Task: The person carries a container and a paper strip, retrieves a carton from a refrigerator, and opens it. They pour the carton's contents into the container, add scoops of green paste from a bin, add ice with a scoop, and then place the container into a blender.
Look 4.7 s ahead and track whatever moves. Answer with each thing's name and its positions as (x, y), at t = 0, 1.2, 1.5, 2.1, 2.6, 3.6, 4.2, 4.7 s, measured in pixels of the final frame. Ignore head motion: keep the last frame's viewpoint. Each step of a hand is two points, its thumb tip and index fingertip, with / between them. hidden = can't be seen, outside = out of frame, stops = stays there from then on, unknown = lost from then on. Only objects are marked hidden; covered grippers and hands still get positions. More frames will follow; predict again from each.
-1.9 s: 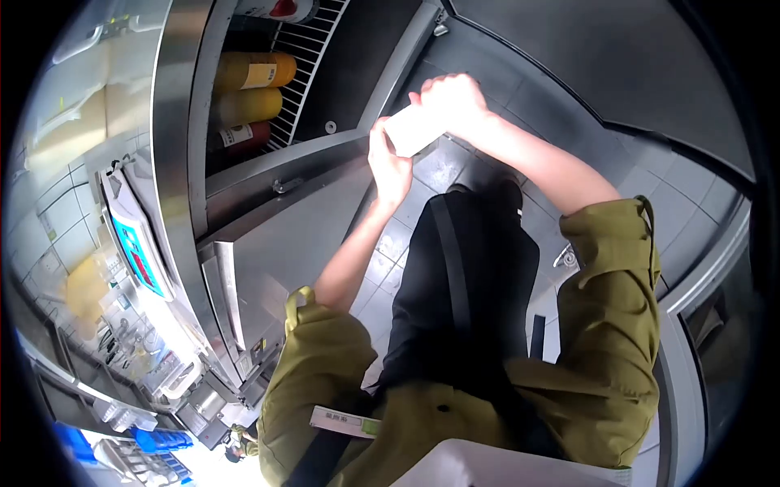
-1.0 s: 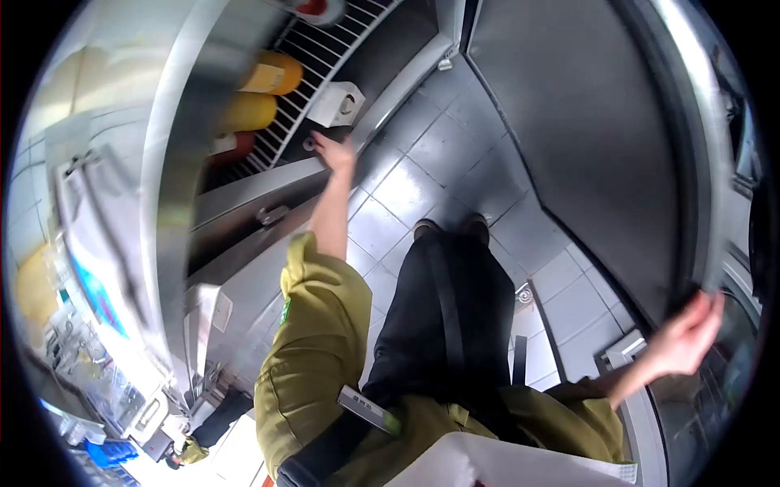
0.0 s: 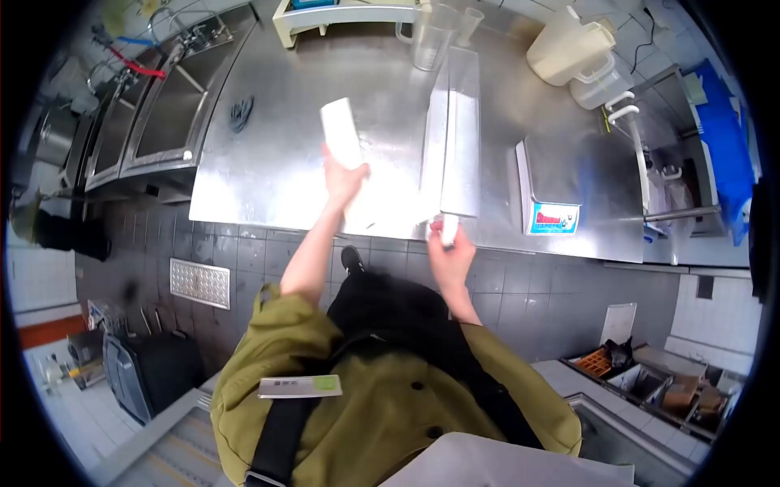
long clear container with white handle: (452, 136) (94, 150) (65, 204) (45, 258) (38, 280) (47, 359) (71, 418) (101, 463)
long white lid: (342, 134) (107, 317) (79, 297) (61, 307) (58, 313) (60, 358) (76, 407) (100, 448)
left hand: (361, 163)/(333, 143) (103, 318)/(109, 316) (75, 296)/(80, 294) (58, 307)/(61, 305) (56, 315)/(57, 310) (59, 360)/(59, 358) (74, 409)/(75, 408) (98, 450)/(100, 450)
right hand: (435, 229)/(440, 224) (64, 181)/(69, 190) (44, 211)/(48, 217) (32, 254)/(35, 256) (29, 275)/(31, 277) (37, 344)/(39, 344) unknown

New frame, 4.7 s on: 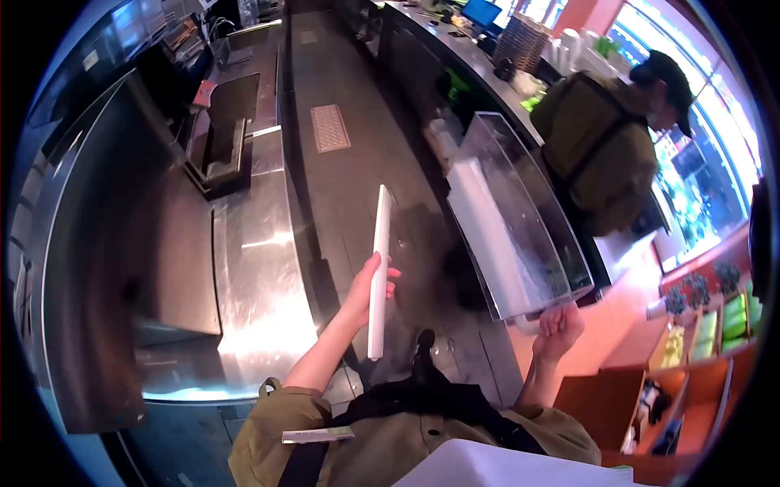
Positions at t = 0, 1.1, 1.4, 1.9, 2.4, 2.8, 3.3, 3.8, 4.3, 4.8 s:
long clear container with white handle: (516, 222) (373, 3) outside outside outside outside outside outside outside outside
long white lid: (379, 272) (320, 57) (271, 63) (262, 61) stops
small clear measuring cup: hidden hidden outside outside outside outside hidden hidden hidden (368, 29)
left hand: (373, 254)/(388, 260) (330, 40)/(322, 43) (283, 50)/(271, 49) (266, 43)/(255, 42) outside outside (326, 15)/(326, 16) (342, 18)/(343, 18) (337, 24)/(339, 25) (372, 35)/(381, 39)
right hand: (573, 303)/(560, 326) (399, 6)/(400, 12) outside outside outside outside outside outside outside outside

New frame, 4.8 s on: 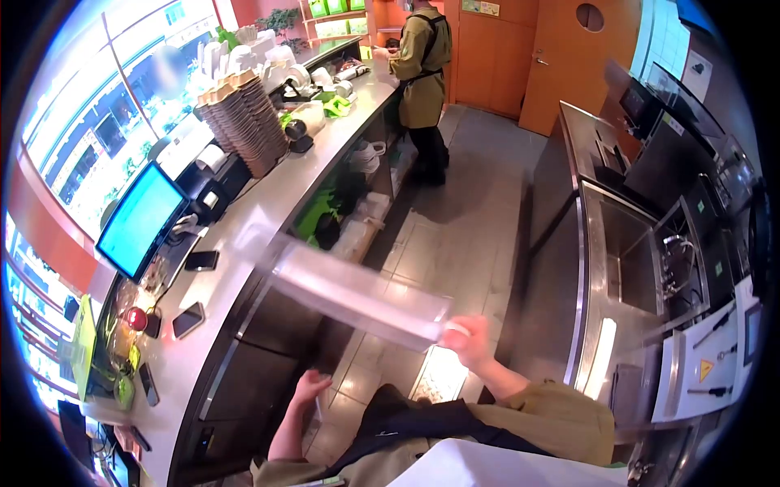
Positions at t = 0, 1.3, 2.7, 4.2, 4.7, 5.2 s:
long clear container with white handle: (347, 290) (527, 149) hidden hidden hidden hidden
small clear measuring cup: (321, 408) (480, 150) hidden hidden hidden hidden
left hand: (329, 382)/(315, 370) (488, 138)/(498, 140) unknown
right hand: (444, 334)/(444, 344) (505, 164)/(495, 170) unknown

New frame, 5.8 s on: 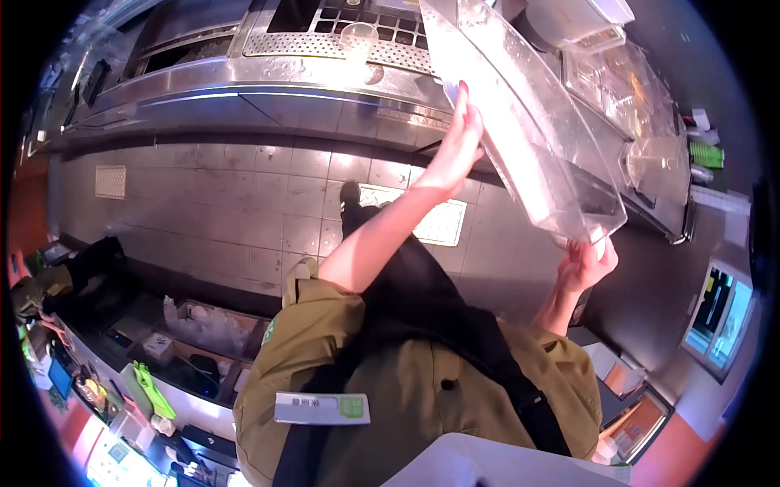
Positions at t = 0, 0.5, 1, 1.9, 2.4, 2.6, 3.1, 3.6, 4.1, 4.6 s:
long clear container with white handle: (524, 122) (498, 98) (515, 86) (518, 90) (527, 95) (528, 96) (528, 99) (522, 99) (520, 96) (517, 91)
left hand: (470, 102)/(461, 89) (434, 91)/(441, 76) (436, 89)/(440, 75) (436, 88)/(450, 70) (440, 85)/(458, 67) (442, 84)/(460, 68) (442, 86)/(462, 67) (439, 81)/(462, 66) (449, 78)/(483, 75) (448, 76)/(480, 72)
right hand: (588, 240)/(582, 234) (540, 221)/(544, 207) (554, 214)/(556, 205) (541, 210)/(555, 197) (549, 206)/(560, 194) (542, 203)/(557, 194) (543, 202)/(557, 195) (533, 197)/(553, 188) (545, 200)/(560, 189) (550, 200)/(561, 176)

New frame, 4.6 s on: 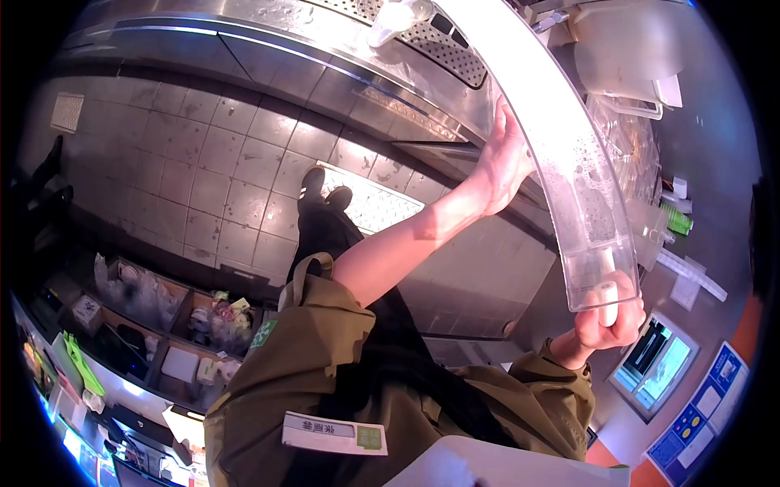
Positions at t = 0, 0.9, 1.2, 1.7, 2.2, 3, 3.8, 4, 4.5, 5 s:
long clear container with white handle: (561, 136) (495, 210) (195, 104) hidden hidden hidden hidden hidden hidden hidden
left hand: (516, 101)/(542, 106) (344, 258)/(352, 202) (79, 223)/(82, 210) unknown
right hand: (588, 294)/(607, 274) (565, 414)/(567, 391) (263, 486)/(286, 463) unknown

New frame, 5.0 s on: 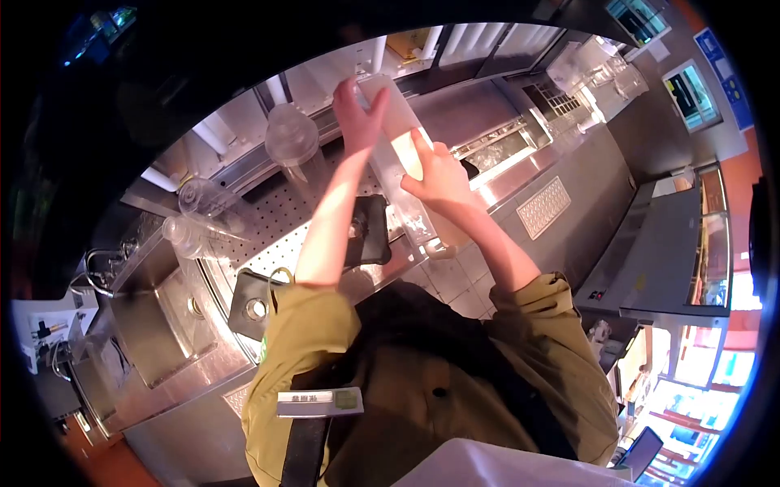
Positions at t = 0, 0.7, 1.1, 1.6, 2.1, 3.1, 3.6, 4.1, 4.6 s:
long clear container with white handle: (402, 177) (402, 177) (402, 177) (396, 171) (438, 160) (391, 232) (490, 199) (478, 105) (447, 76)
long white lid: (408, 149) (409, 139) (413, 168) (433, 157) (478, 154) (519, 306) (528, 187) (540, 73) (503, 35)
clear blender jar: (296, 149) (296, 149) (296, 149) (296, 149) (296, 149) (311, 124) (320, 109) (320, 142) (320, 142)
left hand: (383, 94)/(354, 76) (371, 80)/(357, 85) (374, 78)/(364, 84) (378, 71)/(375, 60) (291, 241)/(279, 233) (206, 219)/(193, 203) (352, 175)/(358, 164) (364, 175)/(354, 149) (384, 246)/(376, 219)
right hand: (408, 177)/(419, 130) (411, 174)/(414, 130) (431, 146)/(440, 107) (480, 233)/(480, 220) (528, 191)/(530, 208) (546, 319)/(520, 331) (594, 282)/(578, 298) (572, 137)/(565, 158) (518, 72)/(512, 92)

